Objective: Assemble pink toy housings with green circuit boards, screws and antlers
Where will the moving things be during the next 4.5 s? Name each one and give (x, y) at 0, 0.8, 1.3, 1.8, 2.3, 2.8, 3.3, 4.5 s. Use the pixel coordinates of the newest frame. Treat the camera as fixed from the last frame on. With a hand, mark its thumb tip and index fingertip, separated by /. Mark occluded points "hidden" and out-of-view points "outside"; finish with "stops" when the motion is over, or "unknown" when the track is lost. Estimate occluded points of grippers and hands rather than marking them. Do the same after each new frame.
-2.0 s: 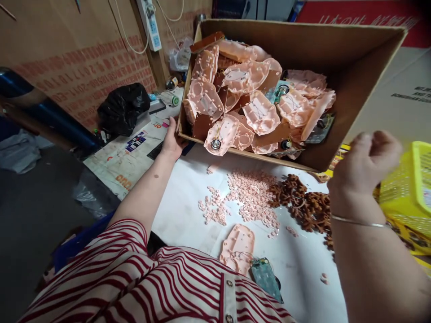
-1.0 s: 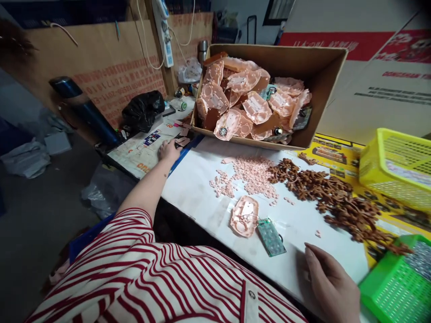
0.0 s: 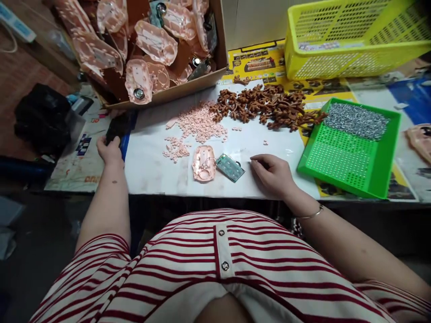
pink toy housing: (204, 163) (219, 162) (228, 164) (225, 182) (224, 182) (223, 182) (227, 180) (237, 173)
green circuit board: (230, 167) (248, 166) (248, 176) (255, 184) (251, 188) (253, 183) (255, 175) (258, 175)
small round black speaker: (238, 163) (242, 167) (244, 170) (249, 176) (248, 180) (252, 170) (260, 157) (250, 191)
right hand: (253, 162)/(249, 160) (250, 176)/(250, 163) (257, 183)/(246, 174) (268, 190)/(254, 186) (254, 183)/(249, 173) (252, 178)/(250, 167) (259, 161)/(257, 156) (252, 194)/(249, 188)

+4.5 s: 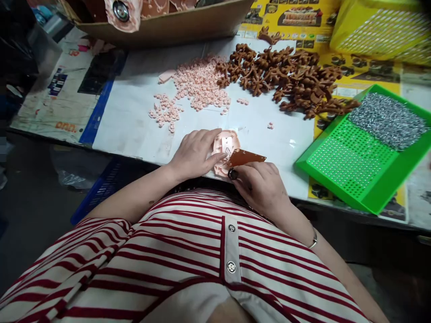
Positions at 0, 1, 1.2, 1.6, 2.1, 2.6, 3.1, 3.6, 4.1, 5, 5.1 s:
pink toy housing: (226, 152) (222, 147) (219, 152) (223, 150) (210, 152) (227, 117) (235, 123) (231, 157) (228, 157) (222, 158) (223, 158)
green circuit board: (246, 158) (254, 149) (252, 146) (253, 142) (236, 137) (238, 161) hidden hidden hidden hidden hidden
small round black speaker: (233, 174) (257, 162) (243, 161) (230, 165) (247, 153) (256, 175) (270, 130) (244, 138) (240, 147) (250, 134) (247, 134)
left hand: (225, 154)/(220, 131) (228, 155)/(222, 111) (221, 158)/(225, 133) (220, 158)/(227, 141) (220, 145)/(219, 129) (224, 130)/(218, 118) (232, 141)/(218, 113) (231, 145)/(235, 134) (224, 156)/(242, 133) (215, 171)/(251, 122) (213, 171)/(251, 123)
right hand: (235, 177)/(233, 170) (244, 170)/(255, 160) (234, 168)/(248, 158) (229, 170)/(234, 164) (237, 159)/(249, 151) (245, 181)/(270, 170) (249, 139)/(264, 133) (233, 146)/(246, 134) (246, 155)/(238, 146) (252, 144)/(254, 135) (252, 144)/(252, 137)

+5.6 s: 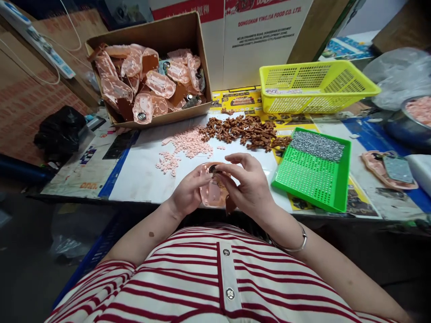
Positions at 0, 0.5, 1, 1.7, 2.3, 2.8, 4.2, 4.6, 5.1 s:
pink toy housing: (213, 187) (202, 178) (210, 197) stops
green circuit board: (230, 205) (229, 185) (226, 172) (225, 170) (219, 171) (214, 173) (213, 198) stops
small round black speaker: (213, 169) (199, 162) (213, 183) (212, 183) (212, 185) (211, 185) stops
left hand: (214, 177)/(222, 167) (207, 159)/(208, 160) (210, 168)/(223, 184) (220, 184)/(220, 181) (218, 188)/(218, 185) (216, 183)/(215, 186) (213, 191)/(218, 183) stops
right hand: (220, 173)/(215, 170) (231, 194)/(228, 172) (226, 174)/(228, 175) (224, 160)/(227, 154) (223, 169)/(222, 169) (212, 175)/(210, 176) (219, 206)/(212, 203) (223, 208)/(212, 203) (223, 208)/(212, 204)

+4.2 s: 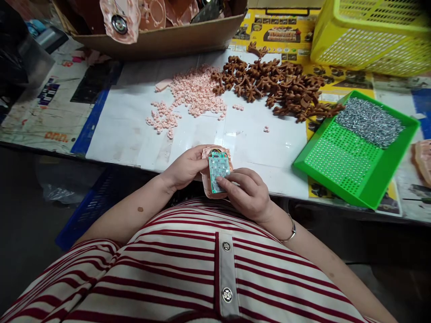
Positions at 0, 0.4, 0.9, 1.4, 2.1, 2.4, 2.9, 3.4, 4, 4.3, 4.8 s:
pink toy housing: (217, 171) (217, 172) (216, 171) (215, 171) (215, 169) (215, 169) (234, 170) (237, 162) (234, 161) (234, 161) (264, 161)
green circuit board: (220, 173) (221, 175) (221, 173) (219, 175) (216, 173) (215, 173) (233, 171) (237, 164) (234, 162) (234, 163) (264, 162)
small round black speaker: (215, 153) (216, 154) (216, 152) (215, 153) (216, 152) (216, 152) (240, 152) (244, 145) (239, 143) (240, 144) (274, 142)
left hand: (221, 164)/(227, 154) (221, 165)/(227, 154) (220, 162)/(226, 152) (218, 163)/(224, 152) (222, 160)/(227, 151) (222, 164)/(227, 151) (244, 173)/(247, 151) (252, 167)/(249, 147) (249, 166)/(244, 146) (251, 166)/(244, 145) (282, 169)/(274, 151)
right hand: (225, 183)/(217, 180) (229, 185)/(218, 180) (228, 185)/(218, 181) (229, 187)/(217, 181) (208, 195)/(213, 169) (209, 188)/(216, 155) (222, 190)/(239, 160) (244, 172)/(248, 147) (239, 170)/(240, 148) (241, 169)/(240, 147) unknown

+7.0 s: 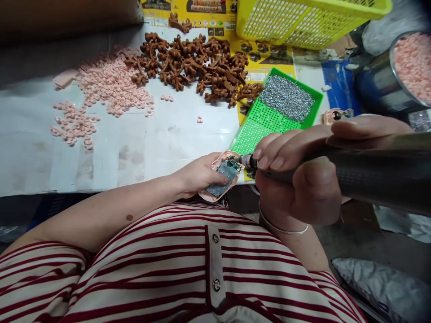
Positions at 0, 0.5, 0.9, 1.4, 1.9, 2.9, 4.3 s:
pink toy housing: (222, 176) (228, 170) (226, 168) (227, 168) (218, 189) (229, 195) (208, 181)
green circuit board: (223, 178) (230, 171) (227, 171) (228, 171) (218, 193) hidden (211, 183)
small round black speaker: (232, 161) hidden hidden hidden hidden hidden (219, 165)
grey electric screwdriver: hidden hidden hidden hidden (372, 173) hidden (320, 161)
left hand: (236, 184)/(241, 165) (236, 181)/(239, 161) (227, 181)/(237, 159) (227, 183)/(238, 162) (212, 200)/(233, 181) (211, 204)/(247, 187) (221, 187)/(222, 177)

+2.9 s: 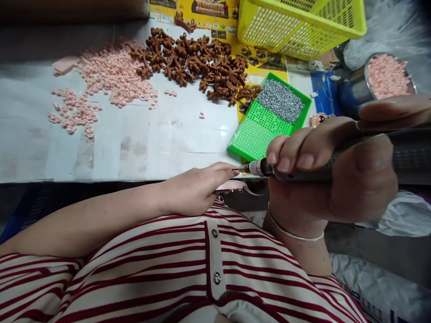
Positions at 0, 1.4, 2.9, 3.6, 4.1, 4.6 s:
pink toy housing: (229, 186) (209, 173) (209, 174) (212, 164) (208, 149) (209, 150)
green circuit board: hidden (212, 174) (211, 175) (212, 165) (208, 150) (210, 151)
small round black speaker: hidden (220, 158) (220, 159) (218, 148) (209, 132) (212, 132)
grey electric screwdriver: (343, 161) (311, 144) (313, 148) (381, 151) (374, 147) (323, 181)
left hand: (212, 194)/(245, 179) (222, 179)/(223, 170) (220, 180)/(225, 171) (226, 169)/(224, 156) (222, 154)/(219, 140) (220, 154)/(220, 138)

